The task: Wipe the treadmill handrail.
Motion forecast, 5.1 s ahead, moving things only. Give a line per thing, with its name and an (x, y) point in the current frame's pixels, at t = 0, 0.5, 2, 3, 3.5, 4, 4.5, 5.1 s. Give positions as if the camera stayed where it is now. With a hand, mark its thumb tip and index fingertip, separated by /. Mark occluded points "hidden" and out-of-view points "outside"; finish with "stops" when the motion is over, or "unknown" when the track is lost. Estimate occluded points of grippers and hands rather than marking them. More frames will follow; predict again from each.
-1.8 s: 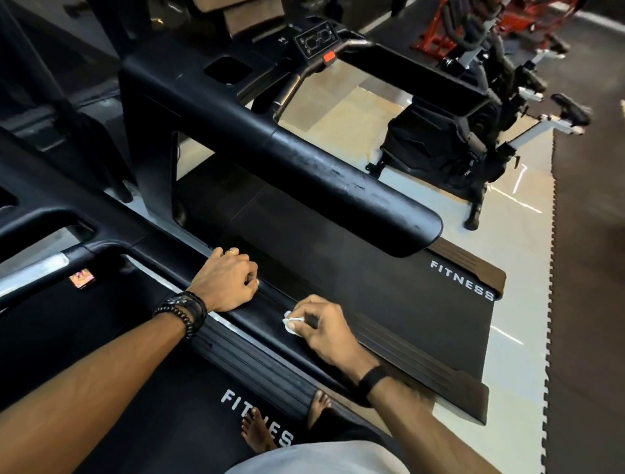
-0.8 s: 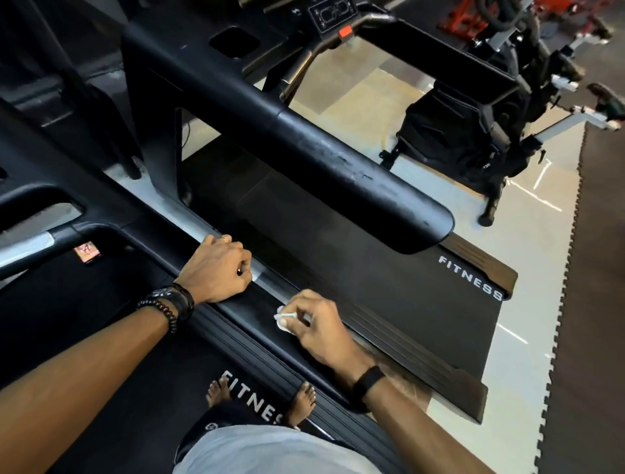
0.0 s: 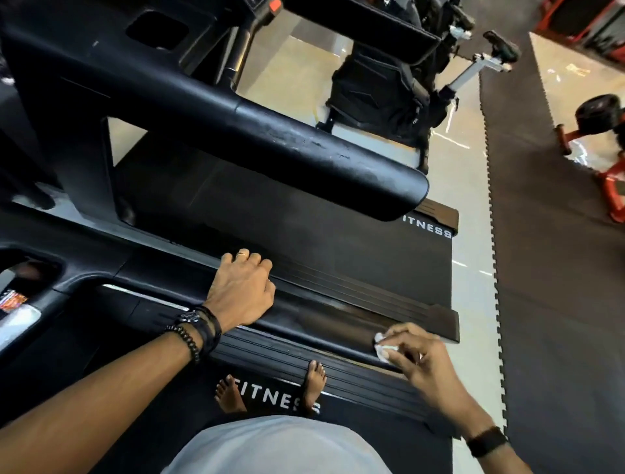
small white wipe: (384, 349) (349, 341) (312, 295) (309, 299) (298, 295) (293, 296) (294, 292) (283, 288)
left hand: (268, 277)/(262, 275) (263, 278)/(250, 281) (251, 274)/(230, 274) stops
right hand: (378, 348)/(377, 350) (340, 341)/(336, 335) (306, 297)/(309, 300) (310, 299)/(306, 302) (297, 295)/(292, 298) (299, 298)/(293, 300) (291, 294)/(291, 297) (277, 288)/(275, 290)

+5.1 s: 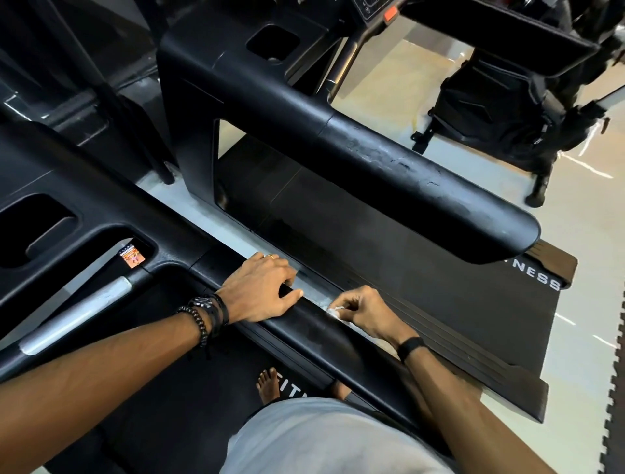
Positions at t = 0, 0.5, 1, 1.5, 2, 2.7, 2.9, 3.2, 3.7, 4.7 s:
small white wipe: (335, 312) (328, 310) (326, 321) (314, 317) (308, 316) (330, 332) (299, 322) (323, 322) (303, 318) (297, 323)
right hand: (329, 310)/(327, 313) (331, 311)/(326, 313) (322, 323)/(316, 323) (316, 319)/(310, 318) (310, 321)/(304, 321) (332, 332)/(327, 334) (303, 326)/(296, 325) (322, 322)/(315, 322) (305, 321)/(299, 320) (300, 328)/(296, 327)

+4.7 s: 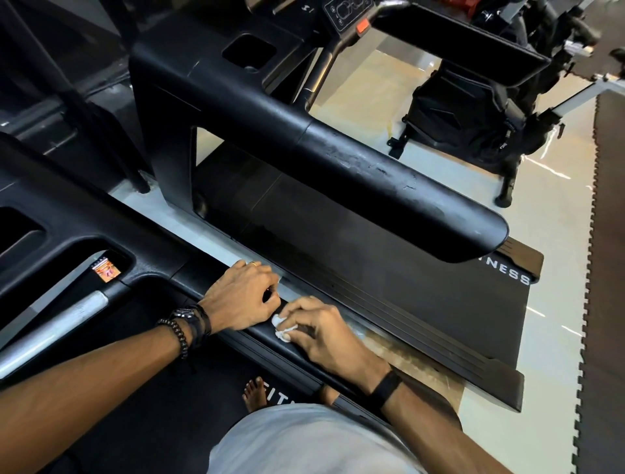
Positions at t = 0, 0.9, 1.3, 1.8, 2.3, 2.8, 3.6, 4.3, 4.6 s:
small white wipe: (282, 328) (284, 329) (286, 328) (286, 342) (270, 342) (302, 334) (291, 300) (288, 297) (269, 284)
left hand: (279, 292)/(272, 295) (277, 289)/(271, 293) (277, 290)/(272, 293) (258, 275)/(248, 281) (255, 273)/(249, 277) (255, 272)/(250, 277) (255, 271)/(249, 276) stops
right hand: (285, 333)/(282, 333) (292, 337)/(288, 337) (290, 338)/(286, 337) (291, 346)/(286, 347) (282, 345)/(276, 345) (301, 339)/(297, 337) (289, 302)/(289, 304) (292, 302)/(287, 301) (273, 291)/(265, 290)

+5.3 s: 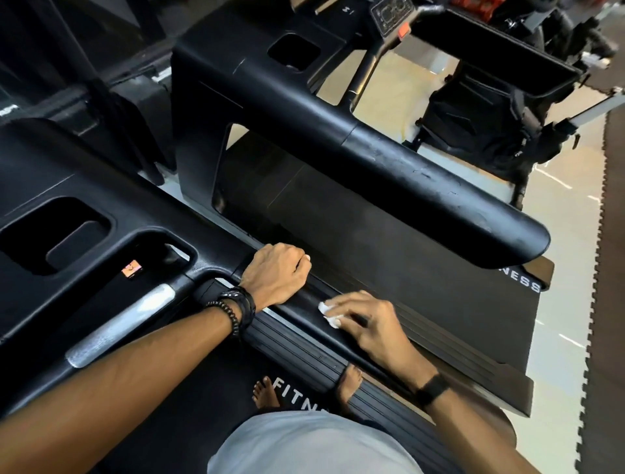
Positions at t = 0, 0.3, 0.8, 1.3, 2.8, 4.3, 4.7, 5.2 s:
small white wipe: (330, 314) (309, 307) (306, 306) (316, 298) (302, 279) (311, 285) (303, 273) (301, 273)
left hand: (305, 251)/(292, 273) (304, 255)/(293, 275) (301, 256)/(291, 274) (298, 259)/(292, 272) (264, 245)/(258, 252) stops
right hand: (338, 322)/(331, 316) (314, 317)/(305, 312) (320, 317)/(305, 314) (323, 302)/(310, 290) (297, 281)/(295, 279) (305, 281)/(307, 282) (299, 276)/(298, 278) (301, 280)/(303, 282)

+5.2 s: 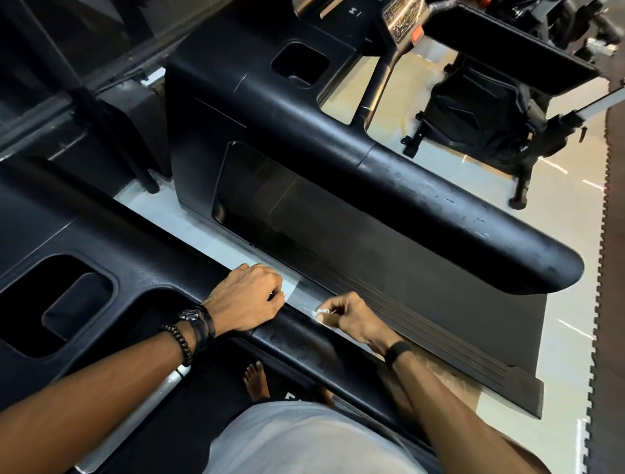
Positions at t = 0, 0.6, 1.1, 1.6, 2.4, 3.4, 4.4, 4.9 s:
small white wipe: (320, 315) (317, 323) (322, 368) (320, 370) (273, 340) (294, 336) (300, 306) (297, 300)
left hand: (282, 288)/(275, 295) (283, 286)/(275, 293) (280, 287)/(272, 297) (271, 282)/(267, 288) (249, 278)/(244, 285) stops
right hand: (321, 323)/(322, 324) (317, 329)/(318, 327) (319, 377)/(316, 375) (318, 370)/(314, 366) (277, 345)/(275, 345) (288, 336)/(287, 331) (290, 305)/(292, 305) (295, 305)/(292, 307)

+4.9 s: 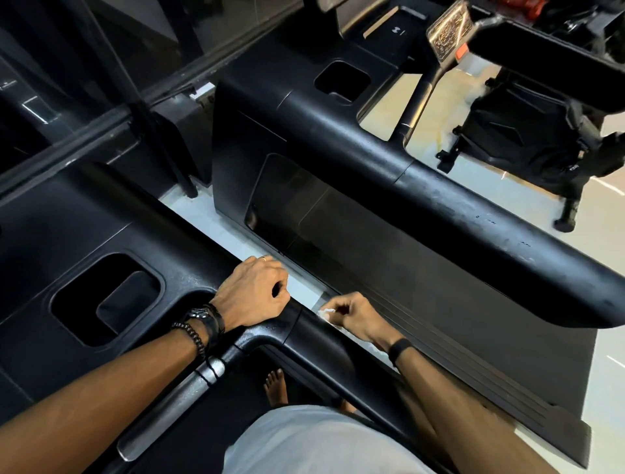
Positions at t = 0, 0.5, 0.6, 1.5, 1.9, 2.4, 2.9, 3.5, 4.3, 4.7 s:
small white wipe: (326, 313) (329, 315) (315, 306) (370, 346) (361, 345) (362, 361) (360, 373) (386, 379) (304, 347) (305, 358)
left hand: (284, 288)/(278, 294) (285, 287)/(279, 294) (284, 288)/(278, 294) (286, 290)/(279, 295) (285, 290)/(279, 296) (287, 291)/(280, 297) (288, 291)/(281, 297) (288, 291)/(282, 297) (304, 291)/(293, 295) (304, 293)/(294, 295)
right hand: (325, 317)/(321, 319) (327, 319)/(320, 319) (317, 311)/(311, 311) (364, 349)/(359, 347) (364, 349)/(362, 348) (360, 363)/(355, 364) (367, 372)/(361, 373) (374, 376)/(370, 371) (298, 353)/(294, 346) (309, 369)/(302, 356)

